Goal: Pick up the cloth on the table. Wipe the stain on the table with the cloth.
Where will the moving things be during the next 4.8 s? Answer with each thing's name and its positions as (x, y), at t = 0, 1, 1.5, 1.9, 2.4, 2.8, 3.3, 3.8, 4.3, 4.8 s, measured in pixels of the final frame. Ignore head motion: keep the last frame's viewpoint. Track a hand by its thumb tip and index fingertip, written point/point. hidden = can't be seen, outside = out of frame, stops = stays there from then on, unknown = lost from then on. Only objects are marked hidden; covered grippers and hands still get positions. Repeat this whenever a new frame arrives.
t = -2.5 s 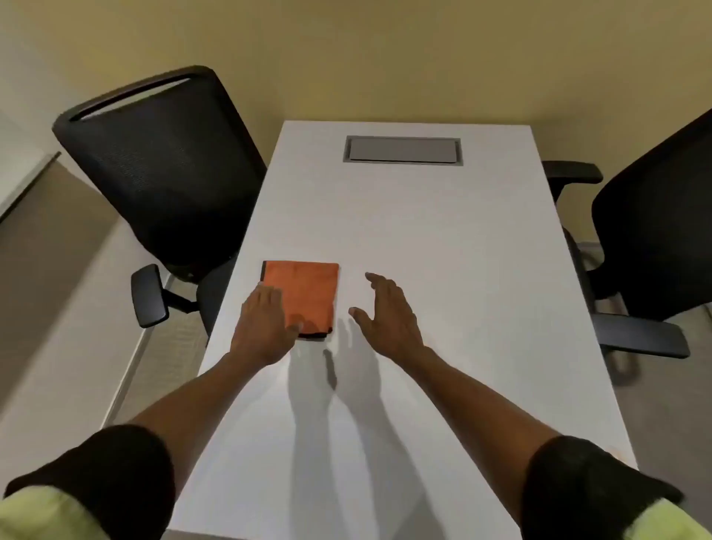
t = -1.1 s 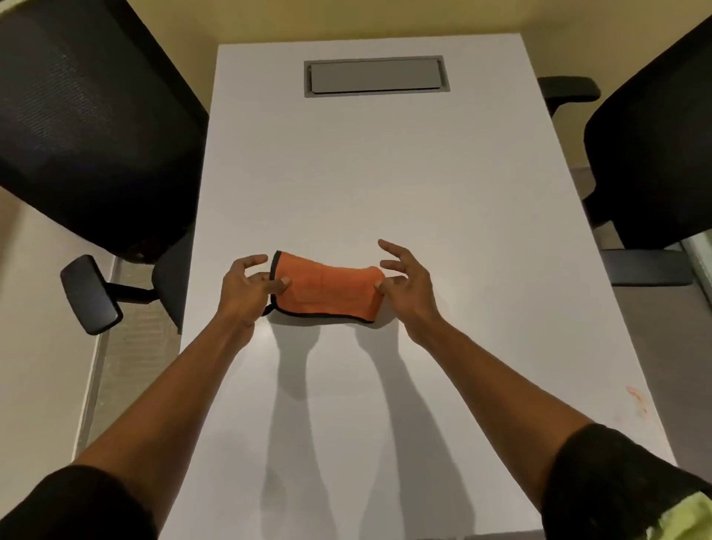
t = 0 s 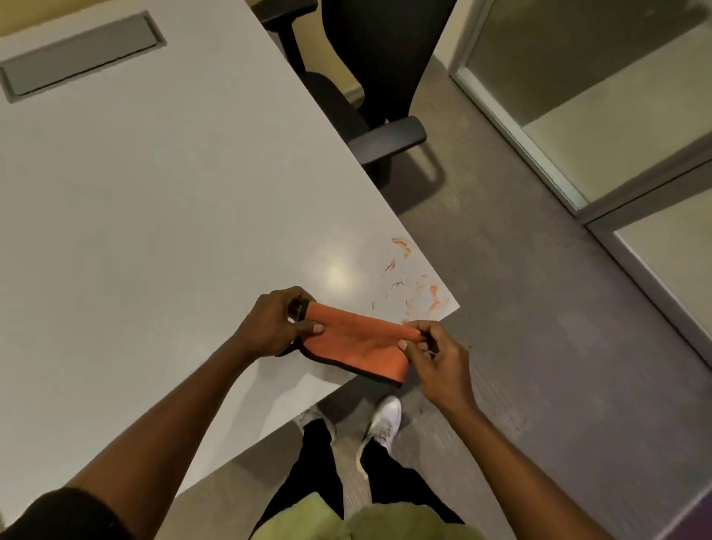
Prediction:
orange cloth with black trim: (354, 343) (355, 326) (347, 309) (358, 323) (353, 318) (355, 282) (355, 272) (353, 304) (348, 323) (359, 327)
left hand: (320, 327)/(313, 309) (310, 313)/(294, 293) (313, 344)/(280, 313) stops
right hand: (402, 343)/(408, 327) (347, 366)/(339, 326) (340, 338)/(334, 303) (345, 354)/(341, 316) (347, 342)/(342, 303) (346, 305)/(343, 267) (345, 286)/(345, 252) (344, 322)/(344, 285) (341, 344)/(340, 307) (345, 348)/(352, 310)

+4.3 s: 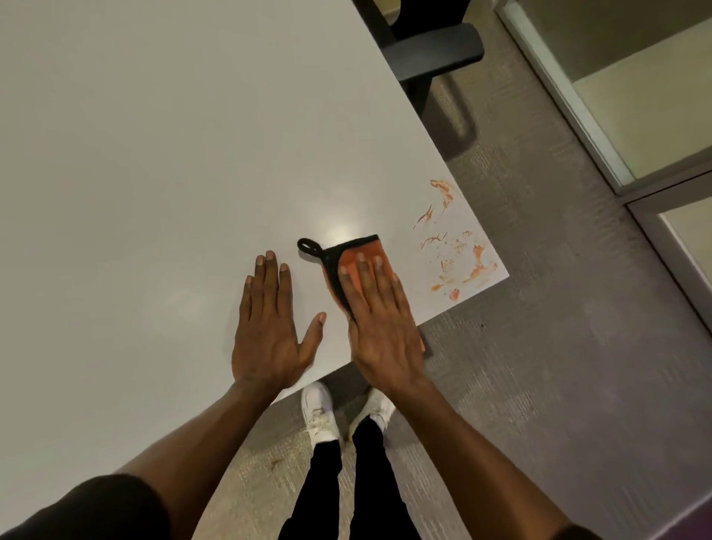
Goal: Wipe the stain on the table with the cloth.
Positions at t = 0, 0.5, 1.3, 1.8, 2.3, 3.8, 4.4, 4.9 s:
orange cloth with black trim: (367, 283) (380, 289) (410, 236) (405, 259) (393, 289) (430, 293) (420, 266) (414, 235)
left hand: (317, 309)/(276, 261) (318, 309)/(277, 263) (318, 307)/(278, 262) (319, 308)/(277, 263) (320, 307)/(278, 262) (327, 296)/(278, 268) stops
right hand: (354, 309)/(358, 260) (359, 315)/(373, 266) (396, 264)/(407, 214) (404, 287)/(412, 239) (396, 313)/(389, 269) (431, 331)/(411, 275) (413, 299)/(404, 249) (408, 263)/(398, 211)

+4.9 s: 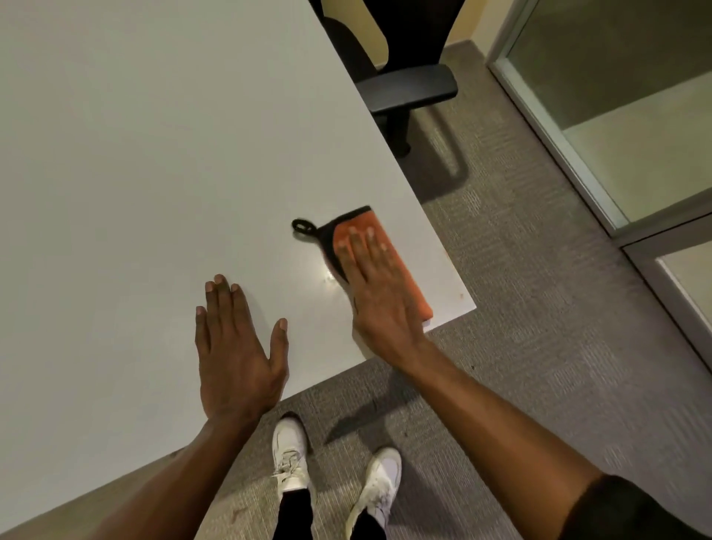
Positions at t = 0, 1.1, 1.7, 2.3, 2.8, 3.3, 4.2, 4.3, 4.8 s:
orange cloth with black trim: (372, 257) (373, 263) (361, 281) (339, 296) (355, 282) (429, 257) (433, 281) (444, 257) (413, 306)
right hand: (367, 287)/(354, 232) (369, 298)/(350, 242) (364, 312)/(341, 257) (338, 331)/(313, 276) (349, 320)/(333, 262) (419, 284)/(416, 232) (426, 311)/(415, 262) (442, 286)/(435, 232) (414, 336)/(393, 286)

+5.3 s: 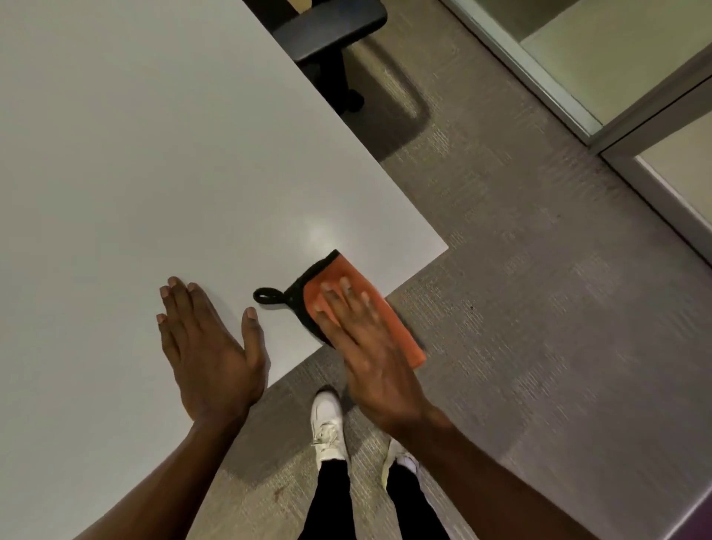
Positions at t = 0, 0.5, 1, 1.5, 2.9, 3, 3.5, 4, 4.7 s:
orange cloth with black trim: (349, 305) (378, 285) (375, 300) (379, 297) (417, 268) (416, 266) (406, 287) (398, 283) (433, 263)
left hand: (242, 309)/(180, 287) (244, 312)/(181, 287) (245, 314)/(182, 288) (245, 316)/(182, 291) (314, 298)/(267, 285) (312, 297)/(266, 286) (312, 300)/(269, 284) (313, 299)/(271, 286) (309, 299)/(268, 280)
right hand: (358, 343)/(326, 296) (371, 322)/(379, 269) (364, 326)/(407, 294) (370, 330)/(412, 291) (403, 306)/(439, 278) (396, 309)/(438, 272) (391, 309)/(446, 295) (392, 315)/(439, 283) (431, 289)/(465, 262)

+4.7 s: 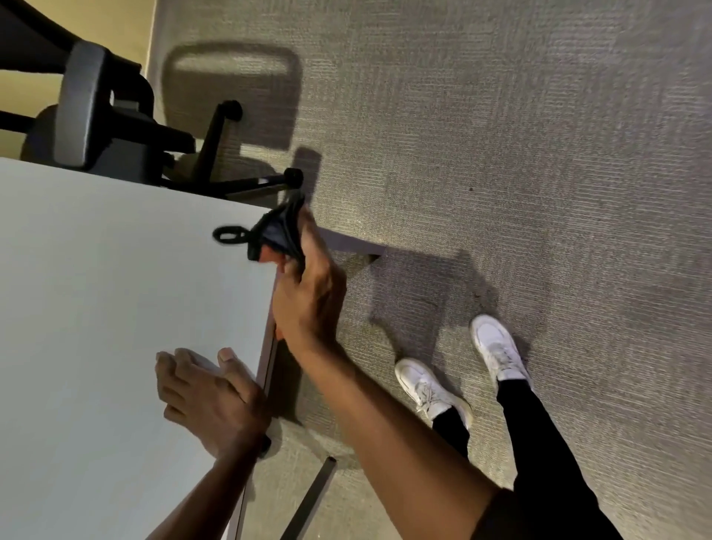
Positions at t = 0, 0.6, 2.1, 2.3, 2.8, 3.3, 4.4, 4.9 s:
orange cloth with black trim: (278, 243) (285, 243) (362, 221) (353, 196) (350, 184) (280, 205) (310, 186) (295, 214)
left hand: (221, 353)/(190, 359) (223, 354)/(188, 357) (226, 351)/(192, 356) (221, 345)/(191, 363) (204, 263)/(204, 315) (201, 262)/(203, 314) (203, 257)/(187, 312) (202, 253)/(184, 312)
right hand: (299, 265)/(310, 212) (303, 265)/(300, 231) (367, 224)/(338, 201) (360, 200)/(327, 182) (372, 176)/(327, 163) (301, 197)/(257, 180) (329, 182)/(294, 162) (317, 208)/(272, 188)

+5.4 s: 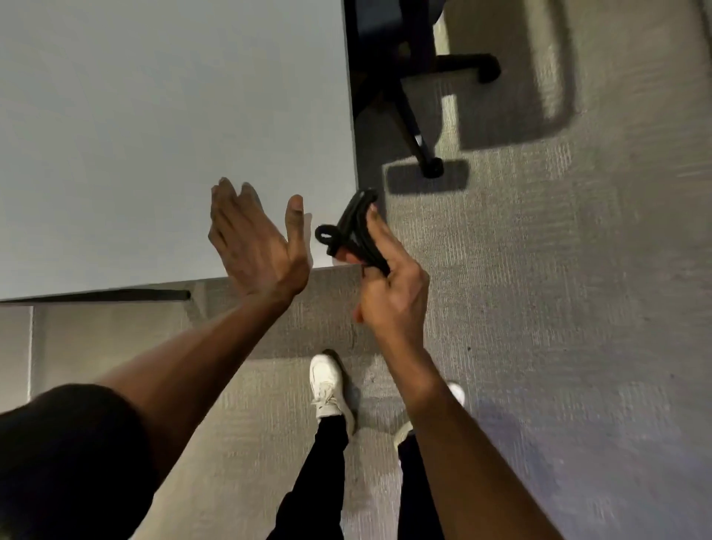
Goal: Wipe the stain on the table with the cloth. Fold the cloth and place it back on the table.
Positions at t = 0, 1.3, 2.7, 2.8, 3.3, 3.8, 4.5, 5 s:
orange cloth with black trim: (355, 237) (283, 255) outside outside outside outside outside outside
left hand: (293, 195)/(240, 185) (182, 255)/(144, 222) outside outside outside outside outside outside
right hand: (374, 271)/(372, 213) (253, 275)/(234, 235) (5, 362)/(9, 312) outside outside outside outside outside

